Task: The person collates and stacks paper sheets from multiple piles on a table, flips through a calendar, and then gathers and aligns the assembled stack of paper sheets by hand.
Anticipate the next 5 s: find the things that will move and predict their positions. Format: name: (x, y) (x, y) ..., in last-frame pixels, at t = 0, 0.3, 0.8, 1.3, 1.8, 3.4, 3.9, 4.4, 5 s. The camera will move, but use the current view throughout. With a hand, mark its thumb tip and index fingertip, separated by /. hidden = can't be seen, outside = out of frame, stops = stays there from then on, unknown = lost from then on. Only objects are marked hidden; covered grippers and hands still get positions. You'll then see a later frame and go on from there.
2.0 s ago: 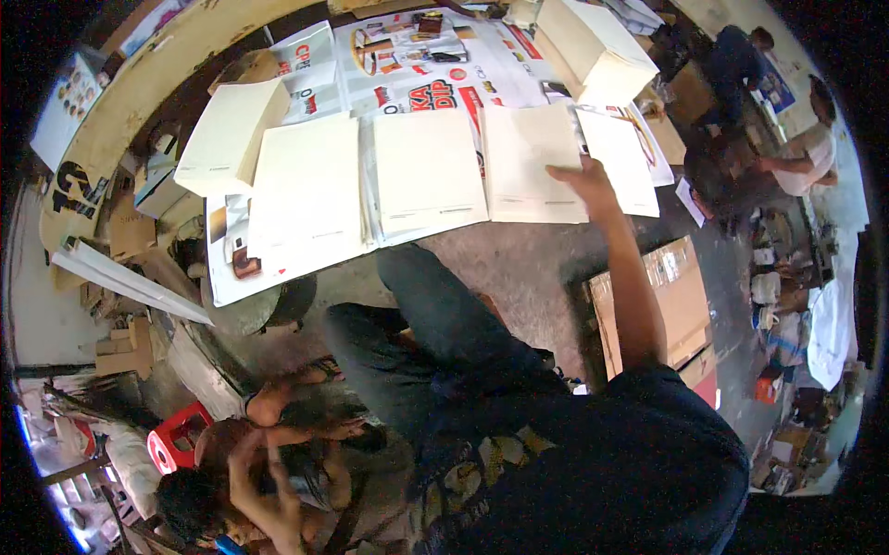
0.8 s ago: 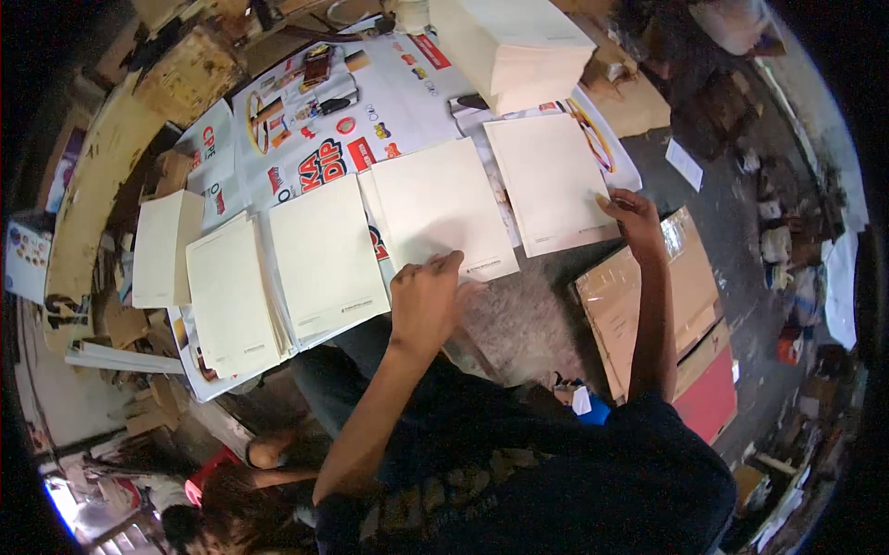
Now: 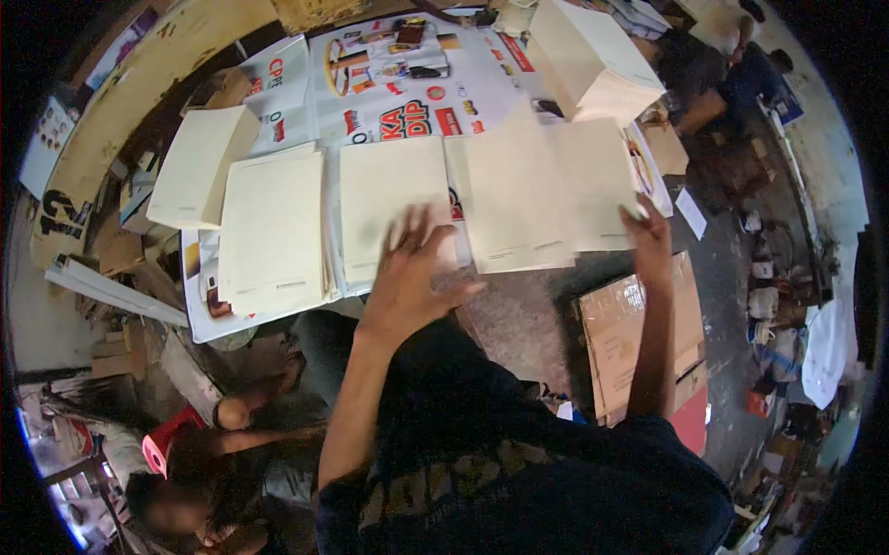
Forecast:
cream paper sheet set: (576, 187) (521, 200) (533, 177) (410, 230) (545, 228) (647, 198) (613, 202) (527, 189) (501, 189)
left hand: (467, 261)/(448, 225) (428, 273)/(410, 239) (368, 258)/(371, 266) (342, 258)/(319, 235) (532, 226)/(509, 197) (620, 228)/(601, 218) (528, 243)/(515, 222) (417, 286)/(410, 249) (339, 285)/(328, 267)
right hand: (624, 210)/(629, 193) (580, 209)/(572, 198) (574, 193)/(573, 167) (465, 249)/(467, 214) (590, 256)/(577, 238) (675, 210)/(670, 198) (655, 197)/(634, 194) (562, 195)/(560, 179) (531, 188)/(531, 170)

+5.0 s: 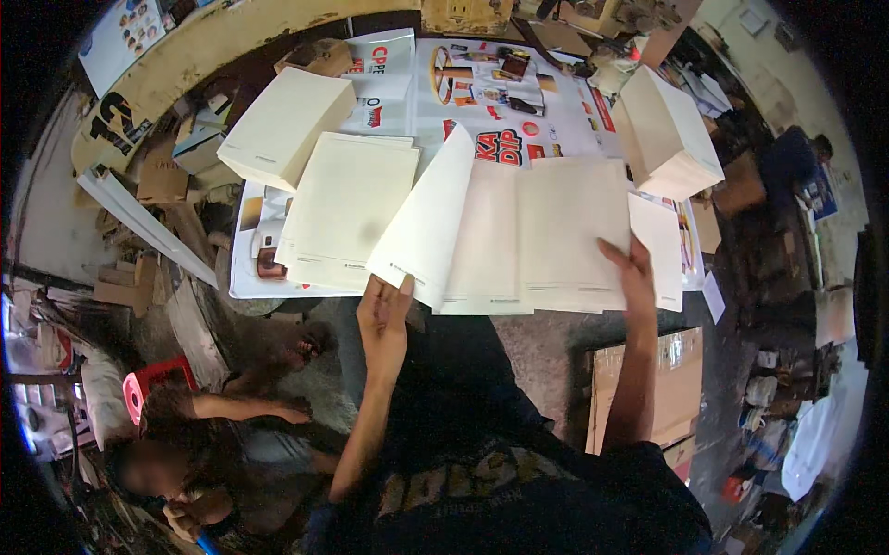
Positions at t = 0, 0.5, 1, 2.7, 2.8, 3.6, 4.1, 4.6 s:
cream paper sheet set: (572, 233) (483, 237) (326, 211) (349, 201) stops
left hand: (415, 279)/(406, 259) (451, 284)/(443, 250) (288, 222)/(278, 199) unknown
right hand: (602, 240)/(602, 223) (519, 248)/(523, 221) (608, 262)/(618, 244) (366, 277)/(360, 239) (326, 299)/(315, 256) (341, 281)/(334, 255) (340, 271)/(331, 248) (340, 258)/(334, 237)

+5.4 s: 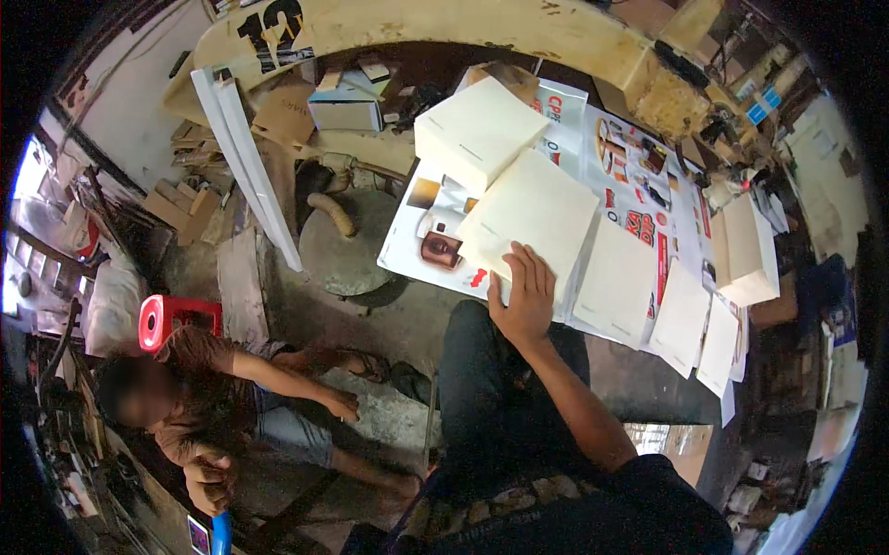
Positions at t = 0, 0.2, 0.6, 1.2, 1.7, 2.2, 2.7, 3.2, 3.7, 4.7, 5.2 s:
cream paper sheet set: hidden hidden hidden hidden hidden (712, 345) (714, 355) (739, 352) (684, 342) (628, 287) (725, 370)
right hand: (497, 274)/(509, 254) (496, 275)/(508, 254) (476, 279)/(496, 253) (819, 453)/(743, 530) (787, 369)/(753, 413) (722, 365)/(728, 378) (727, 381)/(732, 382) (742, 384)/(750, 376) (703, 357)/(693, 356) (636, 293)/(639, 277) (726, 390)/(728, 379)

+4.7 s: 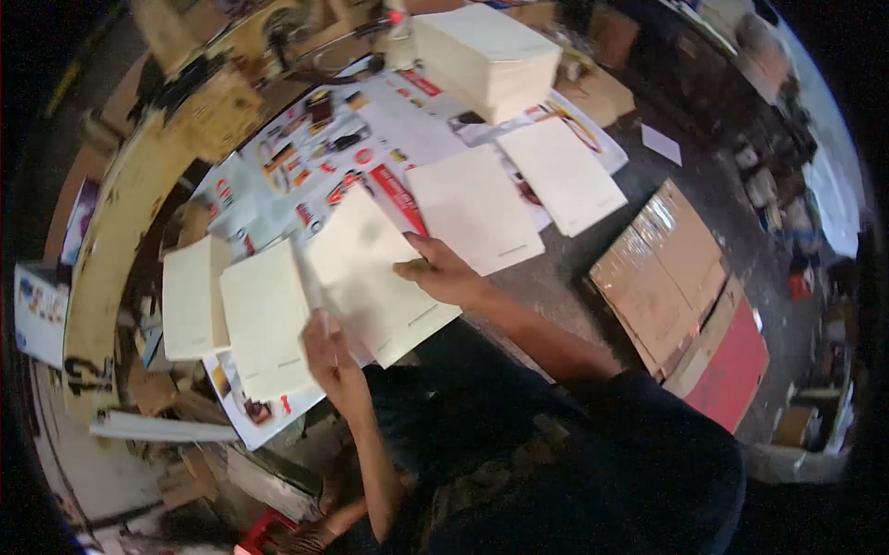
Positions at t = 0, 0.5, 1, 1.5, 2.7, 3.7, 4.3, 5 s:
cream paper sheet set: (378, 275) (559, 219) (683, 169) (560, 181) (376, 269) (273, 331) stops
cream paper sheet set: hidden hidden hidden hidden (546, 174) (546, 174) (546, 174) (568, 176)
left hand: (335, 324)/(327, 308) (512, 207)/(508, 198) (591, 206)/(577, 195) (505, 246)/(492, 233) (339, 312)/(309, 300) (174, 445)/(143, 434) unknown
right hand: (398, 261)/(397, 233) (606, 216)/(599, 196) (706, 176)/(701, 166) (588, 162)/(587, 153) (407, 260)/(397, 234) unknown

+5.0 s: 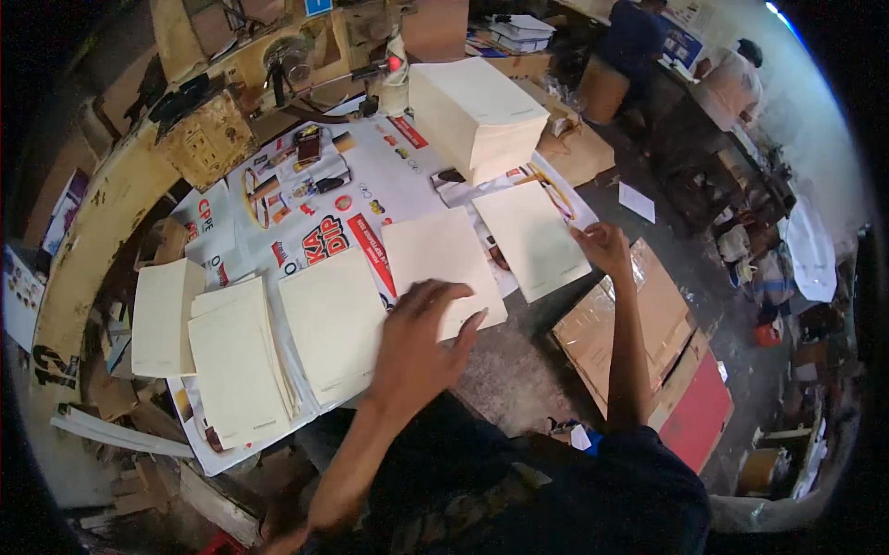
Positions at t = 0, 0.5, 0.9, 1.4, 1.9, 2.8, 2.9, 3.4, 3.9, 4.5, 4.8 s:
cream paper sheet set: (532, 239) (531, 233) (542, 218) (453, 267) (461, 259) (355, 325) (399, 300) (668, 236) (534, 233) (532, 229) (460, 267)
left hand: (477, 325)/(462, 293) (473, 311)/(455, 307) (452, 292)/(443, 294) (427, 347)/(409, 309) (350, 362)/(346, 363) (356, 346)/(336, 318) (398, 323)/(377, 294) (548, 264)/(542, 251) (473, 313)/(462, 291) (419, 317)/(414, 313) (377, 372)/(357, 338)
right hand: (572, 232)/(584, 226) (574, 234)/(580, 228) (588, 225)/(591, 221) (512, 273)/(507, 260) (498, 260)/(496, 241) (429, 301)/(415, 286) (467, 296)/(455, 283) (683, 266)/(685, 253) (576, 235)/(572, 229) (559, 236)/(552, 221) (506, 270)/(503, 248)

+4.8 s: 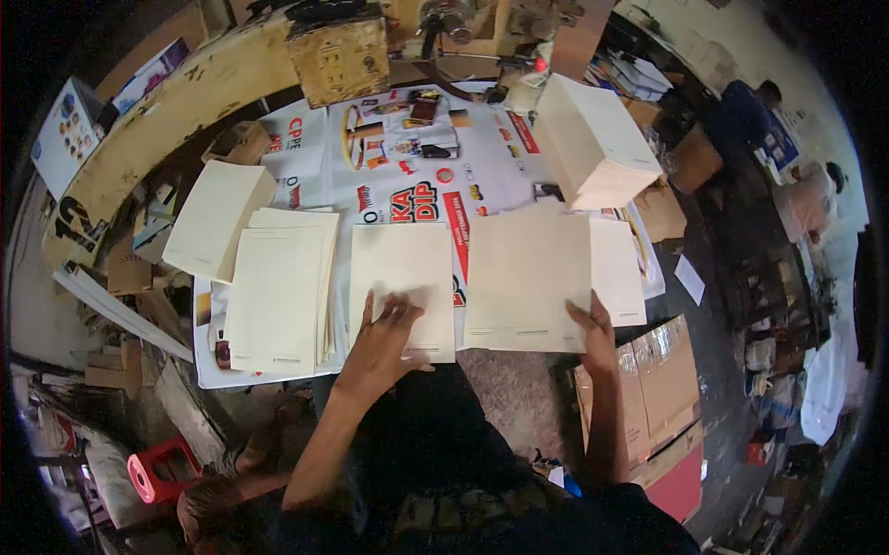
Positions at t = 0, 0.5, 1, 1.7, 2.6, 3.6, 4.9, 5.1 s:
cream paper sheet set: (531, 280) (519, 271) (464, 272) (437, 282) (427, 284) (343, 291) (343, 282) (343, 282)
spiral-bound desk calendar: (65, 136) (65, 136) (65, 136) (65, 136) (65, 136) (65, 136) (50, 156) hidden
left hand: (424, 350)/(418, 311) (312, 317)/(338, 321) (375, 326)/(357, 299) (367, 324)/(355, 301) (385, 304)/(379, 299) (166, 292)/(167, 291) (205, 255)/(211, 266) (204, 253)/(210, 263)
right hand: (573, 300)/(576, 278) (543, 293)/(545, 270) (504, 284)/(509, 251) (483, 291)/(481, 260) (442, 297)/(442, 284) (360, 249)/(386, 206) (80, 138)/(76, 134) unknown

